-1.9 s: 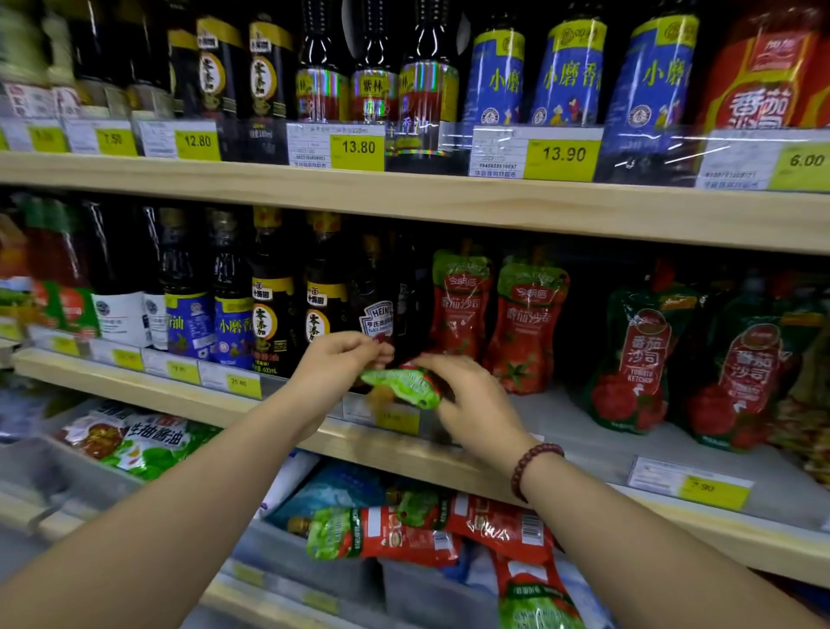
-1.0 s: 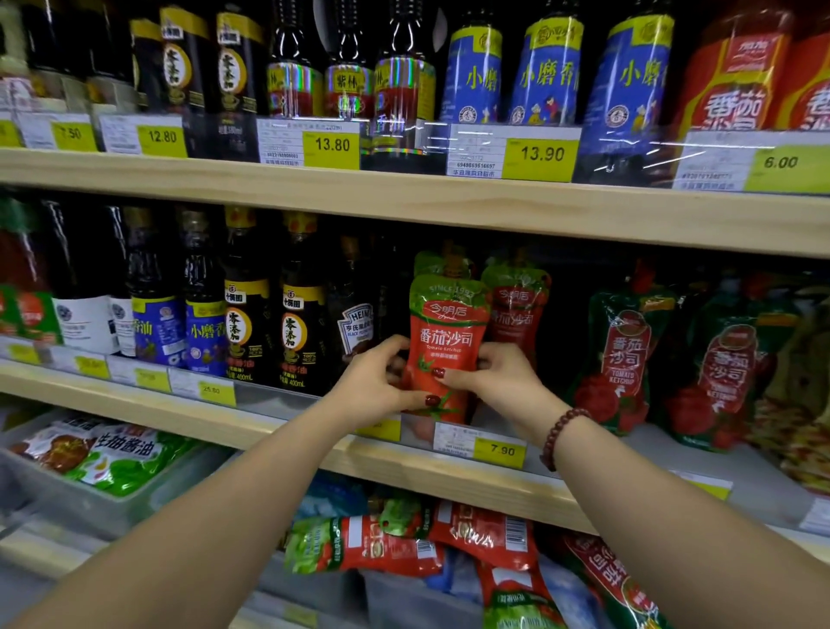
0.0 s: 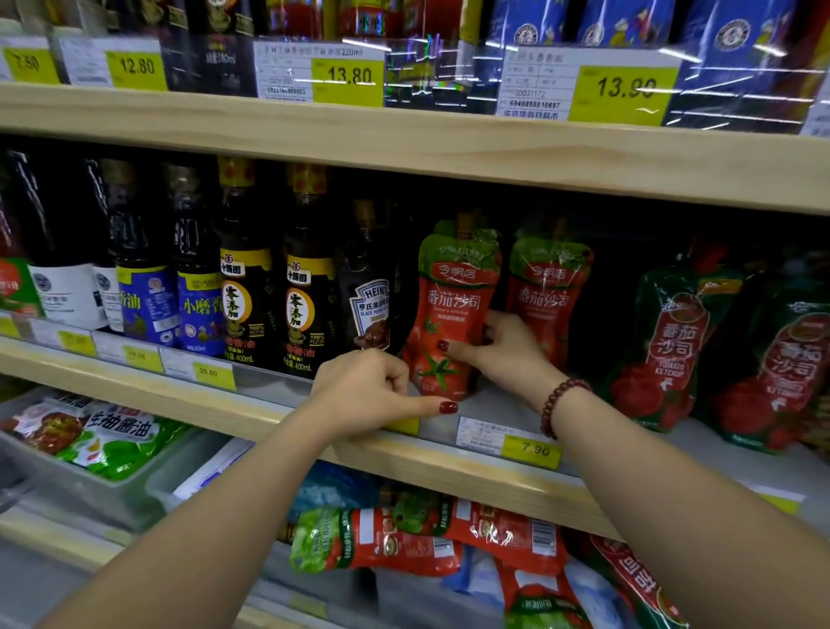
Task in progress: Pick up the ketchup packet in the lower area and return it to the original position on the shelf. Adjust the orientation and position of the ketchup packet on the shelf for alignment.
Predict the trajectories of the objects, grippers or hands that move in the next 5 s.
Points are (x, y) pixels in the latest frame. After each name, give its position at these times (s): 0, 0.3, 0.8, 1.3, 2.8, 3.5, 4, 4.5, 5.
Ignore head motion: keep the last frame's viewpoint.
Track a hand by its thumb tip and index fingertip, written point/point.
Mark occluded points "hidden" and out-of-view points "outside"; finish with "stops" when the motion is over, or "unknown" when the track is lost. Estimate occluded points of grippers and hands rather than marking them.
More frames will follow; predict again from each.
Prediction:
red ketchup pouch with light green top: (485, 528) (485, 528) (485, 528) (485, 528) (435, 549) (469, 472) (548, 380) (586, 309) (549, 327)
left hand: (453, 405)/(393, 404) (454, 406)/(390, 405) (452, 402)/(390, 403) (439, 405)/(425, 408) (461, 601)/(440, 538) (470, 423)/(463, 400) (561, 328)/(551, 308) (507, 411)/(485, 397) (514, 421)/(467, 422)
right hand: (441, 345)/(449, 318) (445, 341)/(455, 319) (440, 344)/(454, 317) (457, 426)/(457, 379) (474, 581)/(456, 533) (499, 488)/(478, 477) (546, 391)/(541, 378) (585, 315)/(590, 300) (538, 354)/(548, 331)

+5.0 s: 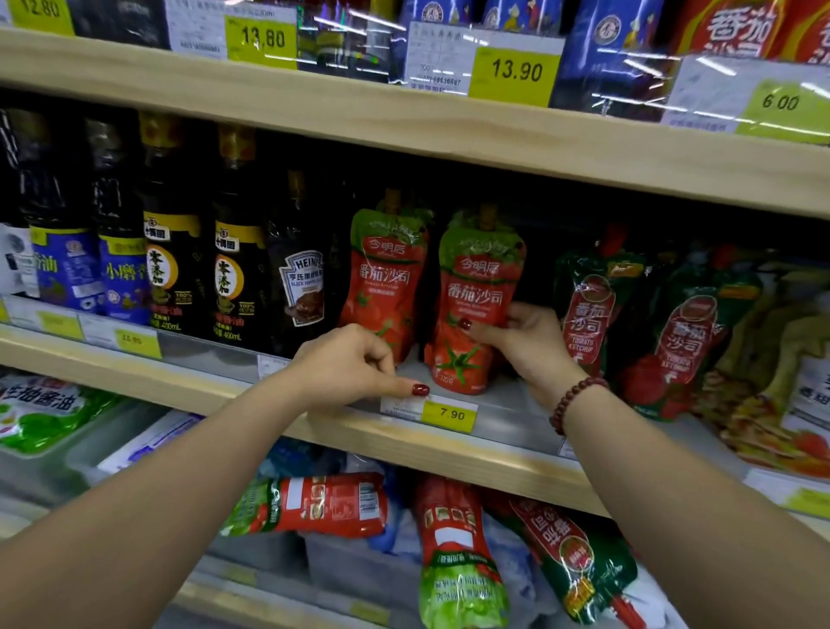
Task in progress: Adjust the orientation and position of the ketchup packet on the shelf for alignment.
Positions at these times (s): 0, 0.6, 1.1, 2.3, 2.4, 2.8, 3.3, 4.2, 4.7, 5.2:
red ketchup pouch with light green top: (309, 505) (309, 505) (309, 505) (274, 512) (280, 510) (278, 506) (276, 484) (311, 400) (351, 289) (376, 270)
left hand: (428, 385)/(390, 389) (427, 386)/(389, 385) (427, 386)/(388, 386) (248, 487)/(244, 477) (241, 523)/(238, 506) (253, 525)/(240, 492) (204, 503)/(165, 477) (328, 475)/(325, 414) (364, 340)/(360, 313) (381, 315)/(379, 276)
right hand: (462, 328)/(472, 306) (446, 366)/(458, 331) (443, 368)/(457, 337) (283, 533)/(290, 473) (285, 546)/(297, 469) (302, 522)/(301, 478) (294, 506)/(289, 475) (424, 367)/(419, 330) (464, 408)/(465, 404) (464, 408)/(466, 405)

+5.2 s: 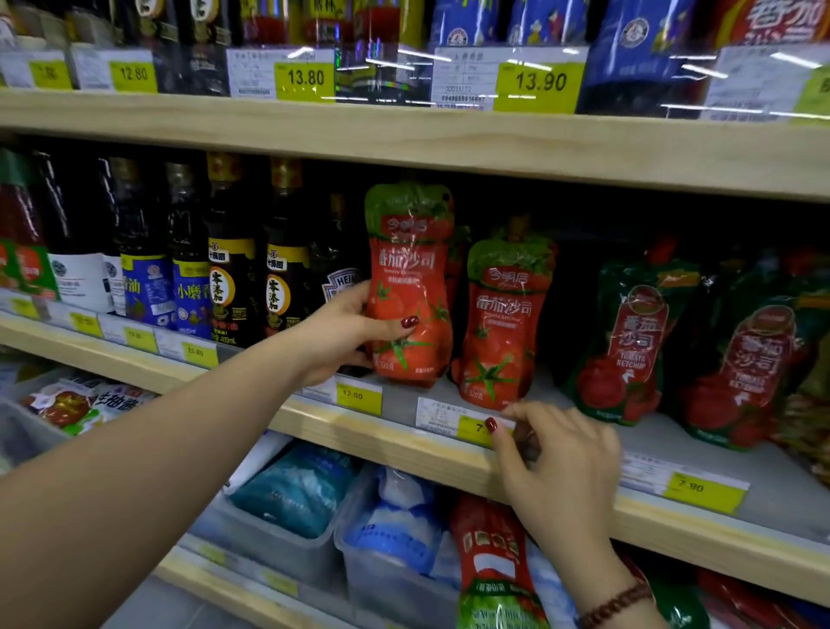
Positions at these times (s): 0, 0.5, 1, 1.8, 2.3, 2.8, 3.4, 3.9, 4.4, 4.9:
red ketchup pouch with light green top: (410, 285) (415, 315) (399, 318) (402, 310) stops
red ketchup pouch with light green top: (495, 568) (495, 568) (495, 568) (495, 568) (495, 568) (491, 567) (531, 541) (585, 429) (540, 353) (499, 303)
left hand: (416, 329)/(415, 291) (407, 363)/(412, 331) (393, 333)/(396, 311) (409, 378)/(405, 359) (496, 411)/(494, 408) (499, 409)/(493, 405) (495, 407)/(497, 394) (598, 490)/(591, 400) (569, 398)/(551, 352) (528, 343)/(502, 294)
right hand: (500, 424)/(503, 422) (501, 421)/(503, 425) (501, 422)/(503, 423) (520, 443)/(516, 423) outside/(485, 566) outside/(488, 570) (544, 483)/(553, 499) (613, 355)/(622, 352) (597, 419)/(594, 408) (548, 442)/(589, 466)

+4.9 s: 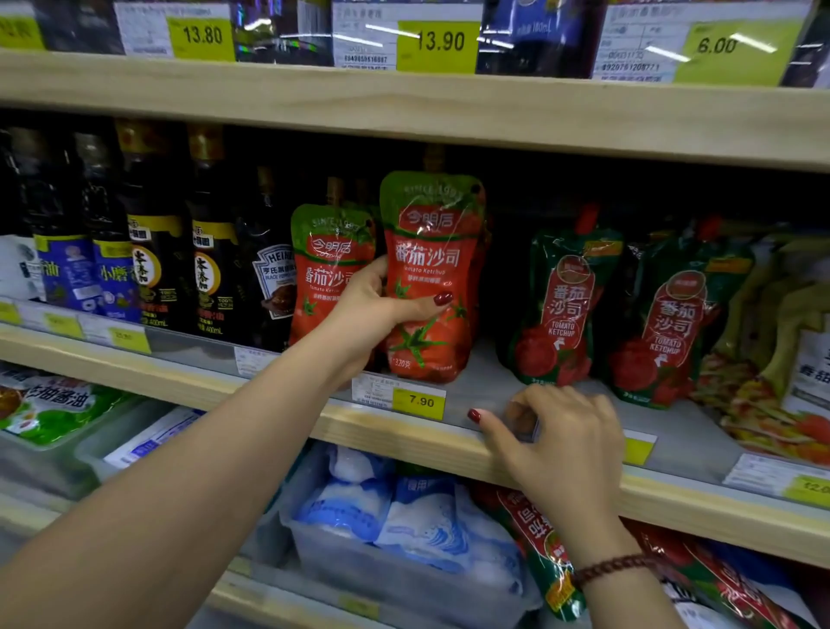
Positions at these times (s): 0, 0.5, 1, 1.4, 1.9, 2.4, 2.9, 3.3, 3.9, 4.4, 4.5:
red ketchup pouch with light green top: (429, 275) (440, 303) (428, 302) stops
dark green ketchup pouch with red cap: (536, 542) (536, 542) (536, 542) (536, 542) (536, 542) (536, 542) (536, 542) (533, 529) (538, 527) (602, 495) (614, 468)
left hand: (453, 312)/(432, 265) (449, 344)/(443, 301) (449, 365)/(384, 256) (450, 350)/(392, 245) (451, 356)/(396, 252) (528, 378)/(504, 325) (599, 406)/(578, 410) (604, 407)/(575, 414) (600, 401)/(596, 402) (618, 439)/(636, 407) (606, 476)/(641, 421)
right hand: (476, 408)/(514, 429) (474, 410)/(511, 430) (475, 414)/(513, 433) (473, 413)/(512, 432) (479, 412)/(512, 429) (539, 414)/(549, 401) (545, 593)/(552, 559) (565, 625)/(545, 548) (605, 520)/(598, 521) (643, 406)/(646, 407) (651, 374)/(659, 371)

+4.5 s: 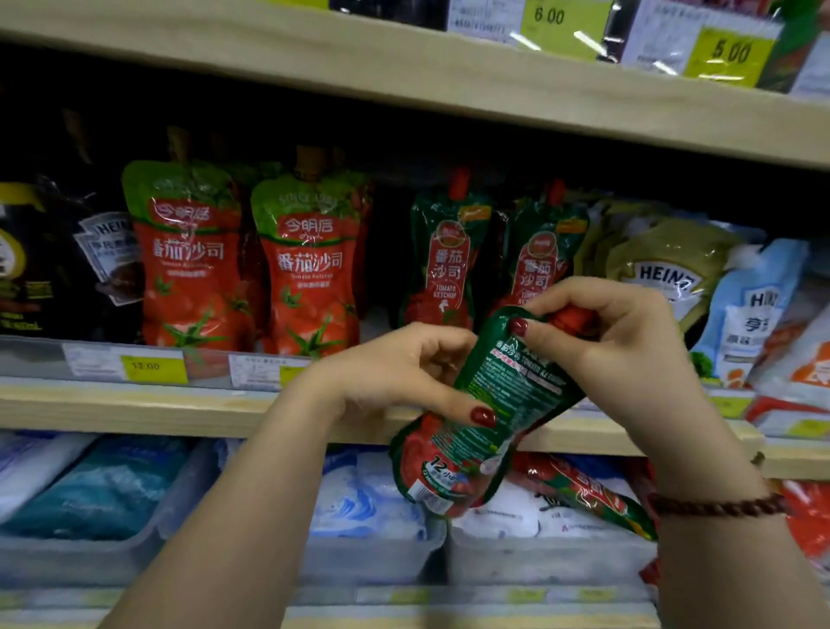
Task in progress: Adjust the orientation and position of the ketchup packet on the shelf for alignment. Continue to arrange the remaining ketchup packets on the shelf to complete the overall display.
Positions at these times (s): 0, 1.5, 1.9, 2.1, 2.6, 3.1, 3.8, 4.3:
dark green ketchup pouch with red cap: (490, 409) (522, 292) (529, 296) (539, 289) (558, 264) (546, 288) (569, 294) (575, 286)
left hand: (484, 416)/(510, 365) (483, 275)/(470, 264) (525, 299)/(518, 284) (542, 287)/(531, 275) (561, 280)/(557, 255) (555, 313)/(531, 273) (566, 345)/(540, 297) (539, 339)/(527, 315)
right hand: (514, 322)/(519, 318) (537, 327)/(506, 301) (556, 303)/(524, 287) (570, 299)/(560, 286) (561, 367)/(566, 383) (566, 372)/(580, 386) (571, 374)/(577, 381) (610, 406)/(618, 411)

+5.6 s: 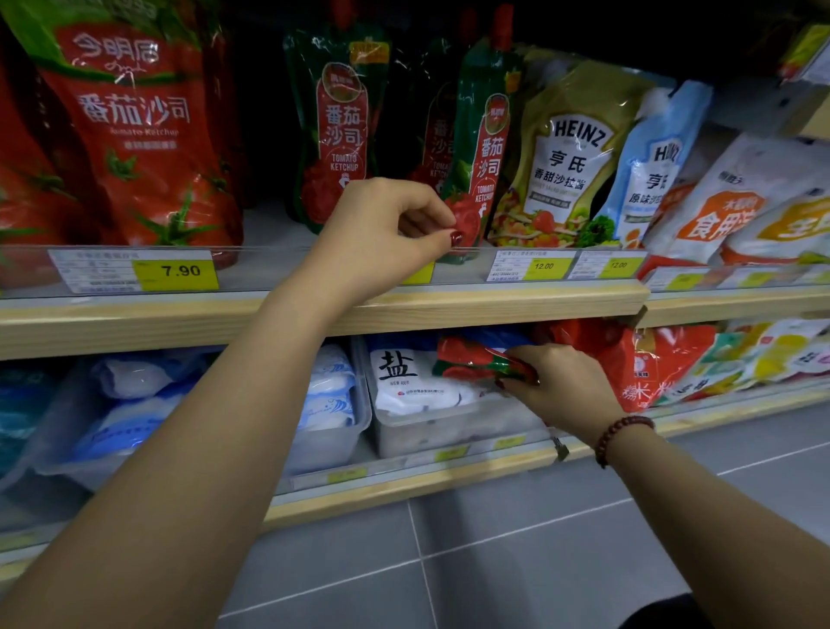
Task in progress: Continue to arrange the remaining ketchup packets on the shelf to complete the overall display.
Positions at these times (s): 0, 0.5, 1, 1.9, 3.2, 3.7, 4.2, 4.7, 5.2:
red ketchup pouch with light green top: (32, 162) (32, 162) (32, 162) (32, 162) (32, 162) (32, 162) (32, 162) (32, 162) outside
dark green ketchup pouch with red cap: (486, 362) (604, 343) (510, 267) (410, 141) (331, 151) (331, 146) stops
left hand: (448, 236)/(457, 226) (530, 228)/(541, 210) (471, 270)/(492, 246) (386, 199)/(385, 144) (334, 215)/(314, 143) (306, 122)/(316, 117) (156, 42)/(162, 32) outside outside
right hand: (501, 374)/(507, 367) (630, 339)/(617, 304) (541, 262)/(528, 226) (415, 184)/(421, 141) (443, 257)/(448, 255) (442, 254)/(448, 254) (353, 220)/(366, 187) outside outside

